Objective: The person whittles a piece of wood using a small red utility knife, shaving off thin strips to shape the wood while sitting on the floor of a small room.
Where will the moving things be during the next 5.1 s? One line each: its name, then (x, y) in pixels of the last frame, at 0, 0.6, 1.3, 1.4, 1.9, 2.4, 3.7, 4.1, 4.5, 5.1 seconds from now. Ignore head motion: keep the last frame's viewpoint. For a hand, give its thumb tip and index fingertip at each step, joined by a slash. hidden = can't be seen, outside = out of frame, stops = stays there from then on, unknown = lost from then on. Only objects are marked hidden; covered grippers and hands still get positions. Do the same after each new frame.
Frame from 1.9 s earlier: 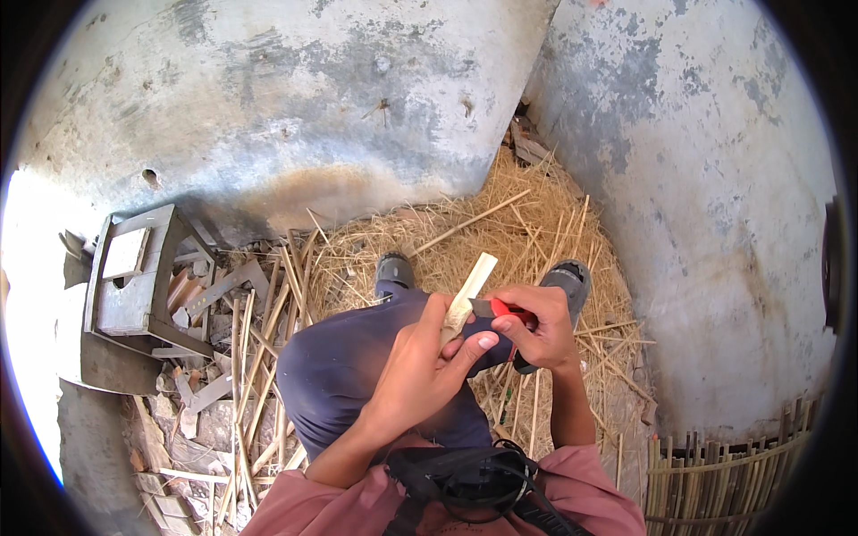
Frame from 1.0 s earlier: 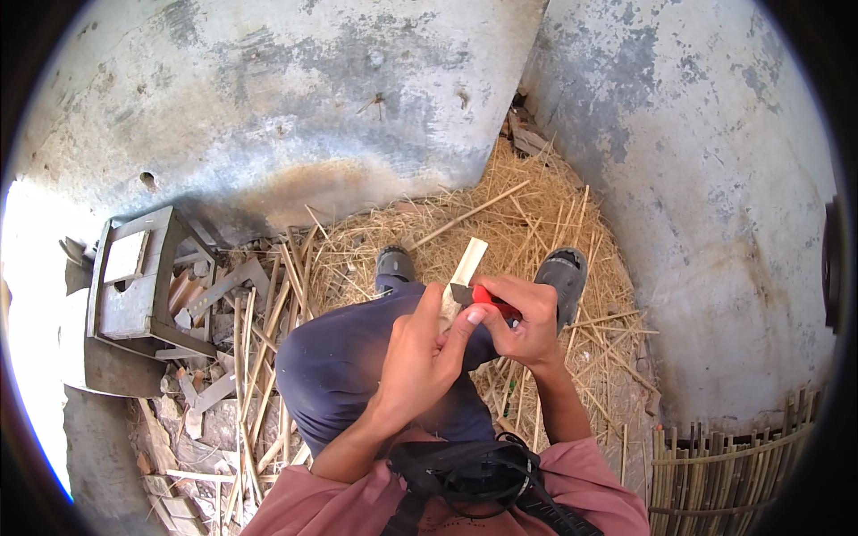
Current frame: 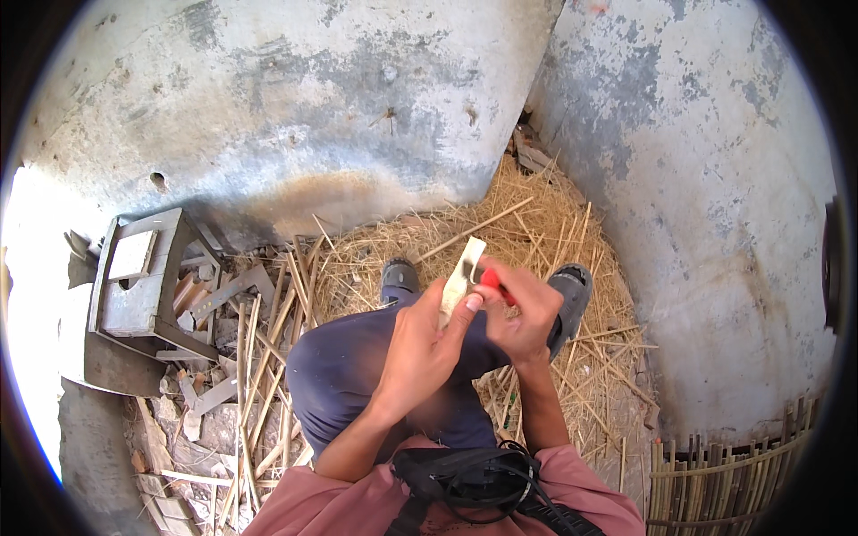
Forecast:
pale bamboo strip: (456, 288) (457, 304) (463, 316) (461, 318) (454, 322) (455, 305) (451, 303) (453, 310) (463, 309) (471, 315)
red utility knife: (492, 279) (510, 260) (514, 263) (502, 278) (496, 315) (478, 322) (483, 293) (547, 224) (538, 242) (542, 269)
left hand: (476, 300)/(468, 299) (456, 305)/(460, 330) (461, 323)/(469, 326) (462, 328)/(472, 329) (470, 335)/(460, 328) (468, 331)/(449, 325) (468, 310)/(447, 316) (469, 318)/(448, 325) (448, 310)/(456, 345) (465, 333)/(473, 347)
right hand: (484, 276)/(492, 252) (513, 230)/(496, 236) (508, 256)/(478, 257) (481, 278)/(464, 280) (483, 323)/(486, 305) (473, 330)/(477, 313) (475, 297)/(483, 283) (546, 224)/(551, 222) (535, 248)/(524, 244) (502, 271)/(489, 260)

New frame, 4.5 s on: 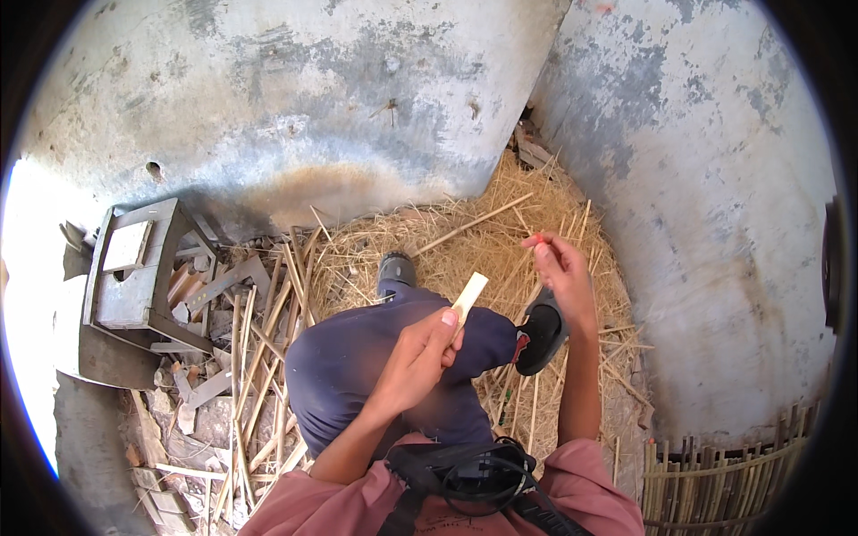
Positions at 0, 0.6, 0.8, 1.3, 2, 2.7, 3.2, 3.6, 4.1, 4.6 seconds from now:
pale bamboo strip: (463, 307) (470, 313) (467, 309) (465, 314) (464, 316) (458, 306) (455, 298) (451, 292) (453, 301) (460, 306)
red utility knife: (539, 240) (544, 268) (527, 283) (497, 315) (496, 314) (489, 302) (487, 292) (482, 287) (490, 294) (499, 299)
left hand: (447, 308)/(455, 344) (464, 332)/(471, 346) (460, 330)/(468, 338) (471, 331)/(462, 332) (485, 330)/(462, 327) (478, 310)/(457, 319) (472, 302)/(450, 316) (470, 298)/(448, 307) (472, 308)/(457, 307) (494, 307)/(477, 297)
right hand: (536, 246)/(525, 242) (503, 269)/(490, 257) (513, 289)/(499, 275) (480, 325)/(489, 304) (483, 321)/(489, 300) (480, 307)/(488, 287) (477, 299)/(484, 280) (475, 292)/(480, 275) (489, 303)/(487, 287) (504, 310)/(500, 298)

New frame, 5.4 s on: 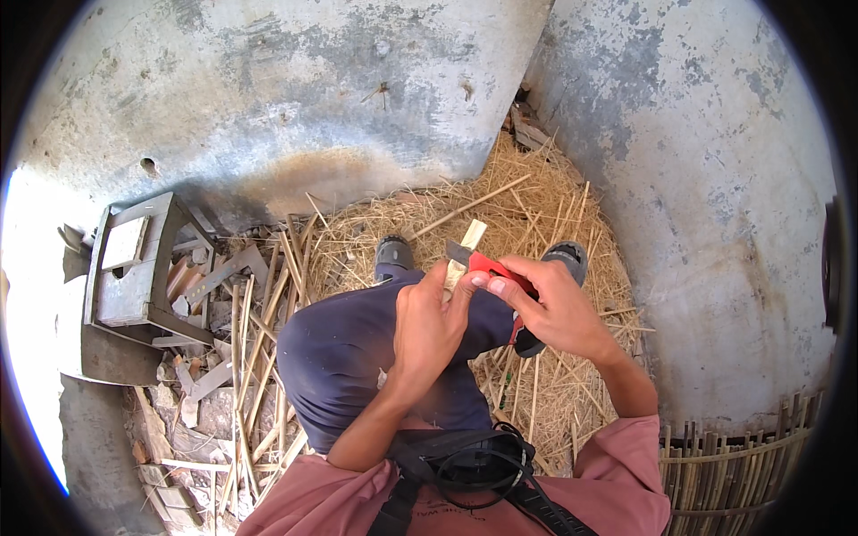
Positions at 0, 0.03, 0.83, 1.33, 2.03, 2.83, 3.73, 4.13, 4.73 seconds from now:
red utility knife: (491, 268) (491, 268) (486, 271) (492, 257) (535, 230) (484, 289) (480, 280) (479, 268) (547, 205)
left hand: (481, 273)/(455, 280) (482, 273)/(456, 280) (477, 279)/(463, 276) (481, 262)/(465, 270) (493, 297)/(472, 291) (494, 305)/(475, 282) (482, 287)/(466, 292) (476, 276)/(461, 290) (466, 294)/(448, 305)
right hand: (492, 282)/(491, 276) (492, 282)/(490, 277) (490, 288)/(490, 280) (495, 272)/(499, 268) (529, 239)/(524, 235) (473, 303)/(472, 285) (464, 288)/(471, 268) (462, 273)/(473, 256) (549, 201)/(540, 204)

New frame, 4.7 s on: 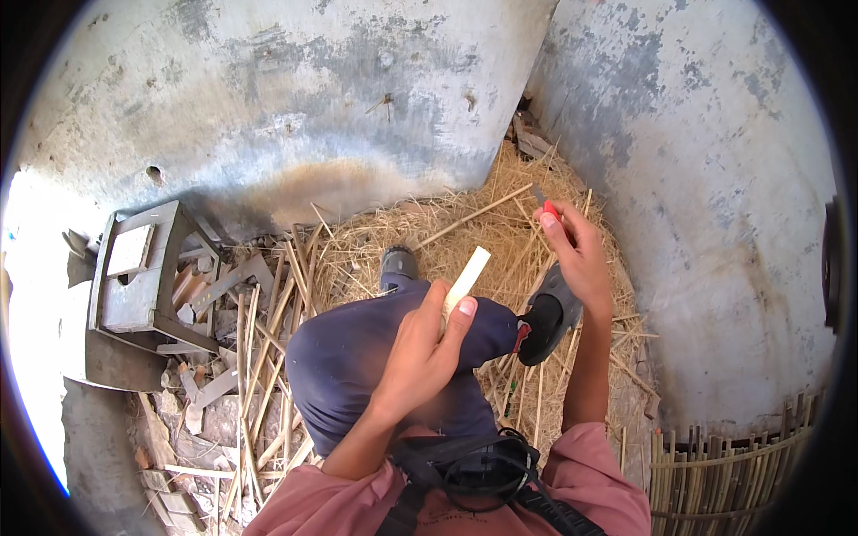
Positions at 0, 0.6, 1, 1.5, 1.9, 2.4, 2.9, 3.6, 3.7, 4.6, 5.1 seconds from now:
red utility knife: (552, 216) (493, 308) (485, 318) (485, 317) (484, 318) (481, 311) (487, 301) (569, 210) (549, 246) (483, 308) (485, 294)
left hand: (473, 304)/(455, 315) (502, 339)/(453, 310) (497, 338)/(446, 310) (497, 334)/(467, 311) (495, 332)/(475, 313) (490, 324)/(479, 312) (487, 313)/(479, 310) (495, 326)/(462, 328) (493, 332)/(459, 328) (495, 323)/(473, 298) (485, 307)/(480, 303)
right hand: (554, 212)/(545, 215) (476, 325)/(477, 297) (470, 334)/(470, 310) (473, 332)/(471, 310) (470, 330)/(471, 309) (466, 323)/(471, 302) (469, 306)/(480, 290) (559, 220)/(550, 226) (538, 255)/(529, 253) (472, 319)/(472, 299) (471, 298)/(476, 281)

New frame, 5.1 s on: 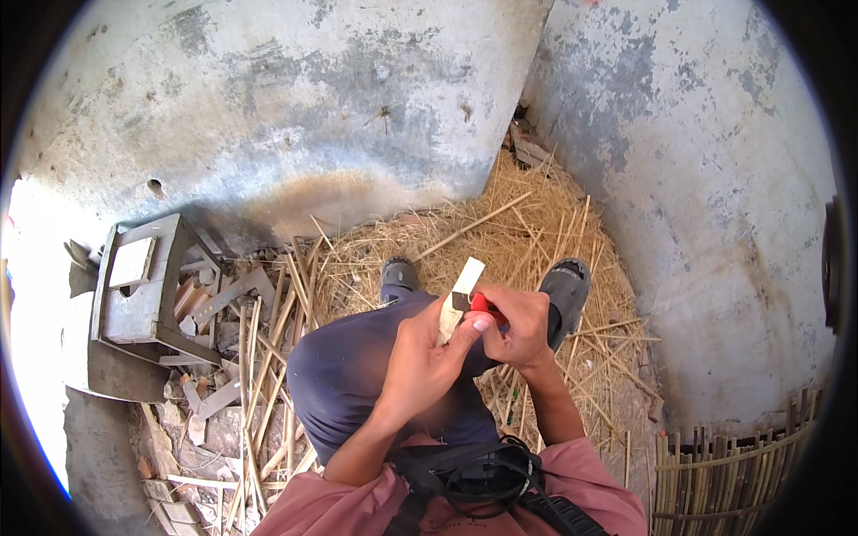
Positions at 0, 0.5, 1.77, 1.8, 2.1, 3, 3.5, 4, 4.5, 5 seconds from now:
pale bamboo strip: (450, 314) (459, 330) (458, 316) (457, 318) (450, 331) (446, 315) (445, 307) (437, 305) (431, 325) (360, 336)
red utility knife: (481, 304) hidden (492, 318) (489, 320) (481, 328) (470, 312) (477, 297) (506, 231) (597, 290) (581, 359)
left hand: (480, 317)/(476, 313) (486, 330)/(478, 333) (459, 337)/(463, 305) (461, 339)/(463, 304) (472, 346)/(463, 300) (470, 324)/(456, 312) (460, 313)/(449, 299) (451, 312)/(446, 290) (428, 334)/(427, 301) (385, 327)/(355, 267)
right hand: (468, 309)/(472, 291) (561, 197)/(552, 202) (476, 331)/(481, 311) (473, 335)/(479, 313) (464, 342)/(470, 317) (458, 326)/(463, 300) (466, 308)/(475, 290) (521, 226)/(530, 217) (605, 250)/(591, 246) (601, 327)/(587, 323)

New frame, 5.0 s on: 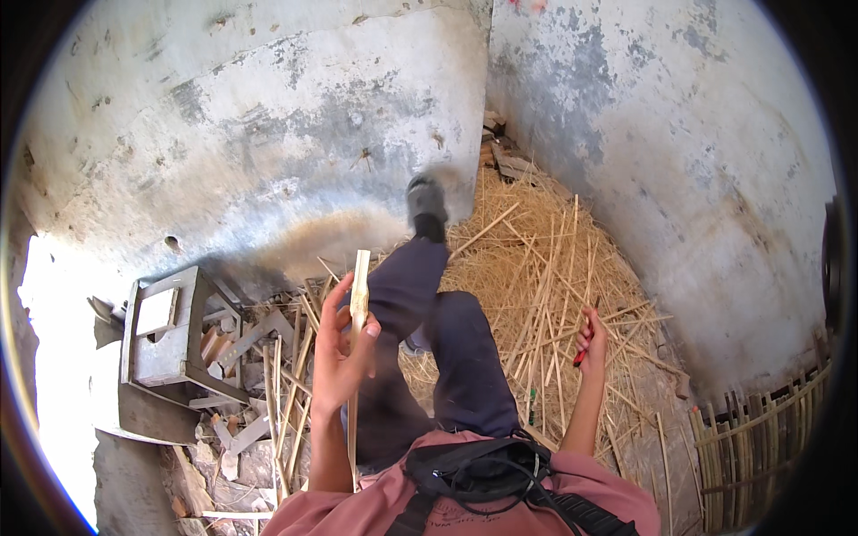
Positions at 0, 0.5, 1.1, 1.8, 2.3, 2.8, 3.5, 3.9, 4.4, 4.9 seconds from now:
pale bamboo strip: (357, 335) (345, 350) (269, 367) (265, 364) (272, 357) (372, 332) (426, 325) (419, 294) (431, 291) (447, 288)
red utility knife: (583, 344) (566, 343) (567, 335) (572, 343) (572, 346) (570, 331) (489, 249) (471, 239) (492, 272) (500, 243)
left hand: (376, 324)/(346, 279) (364, 362)/(362, 341) (272, 383)/(290, 390) (265, 383)/(286, 389) (273, 377)/(292, 384) (368, 347)/(381, 357) (415, 346)/(423, 349) (436, 298)/(430, 288) (463, 298)/(433, 266) (455, 296)/(452, 297)
right hand: (595, 310)/(583, 310) (575, 310)/(563, 310) (575, 299)/(563, 299) (581, 307)/(569, 306) (583, 308)/(570, 309) (575, 299)/(566, 296) (453, 265)/(448, 249) (443, 251)/(435, 242) (465, 281)/(461, 261) (466, 258)/(459, 251)

